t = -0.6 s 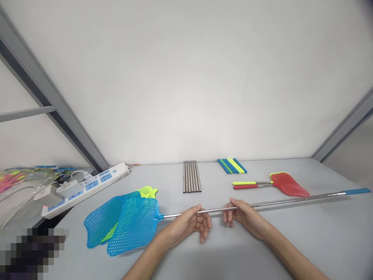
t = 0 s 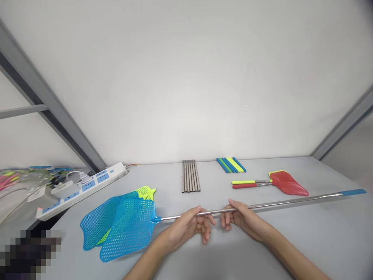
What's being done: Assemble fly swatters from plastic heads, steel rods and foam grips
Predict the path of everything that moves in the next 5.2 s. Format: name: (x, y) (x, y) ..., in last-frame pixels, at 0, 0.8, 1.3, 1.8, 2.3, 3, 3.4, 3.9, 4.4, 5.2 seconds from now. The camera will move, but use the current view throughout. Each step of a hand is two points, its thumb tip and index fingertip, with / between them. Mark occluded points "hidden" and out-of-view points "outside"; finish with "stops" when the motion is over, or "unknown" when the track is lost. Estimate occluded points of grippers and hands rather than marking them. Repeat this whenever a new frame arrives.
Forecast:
left hand: (198, 203)/(216, 224) (202, 206)/(216, 222) (202, 207)/(214, 224) (203, 207)/(210, 227) (203, 206)/(208, 223) (203, 205)/(212, 220) (202, 202)/(212, 217) (203, 204)/(211, 215) (203, 204)/(208, 219) (204, 205)/(208, 218)
right hand: (235, 196)/(229, 225) (234, 197)/(228, 225) (233, 197)/(228, 225) (230, 200)/(228, 226) (228, 200)/(225, 223) (227, 197)/(222, 211) (228, 198)/(220, 212) stops

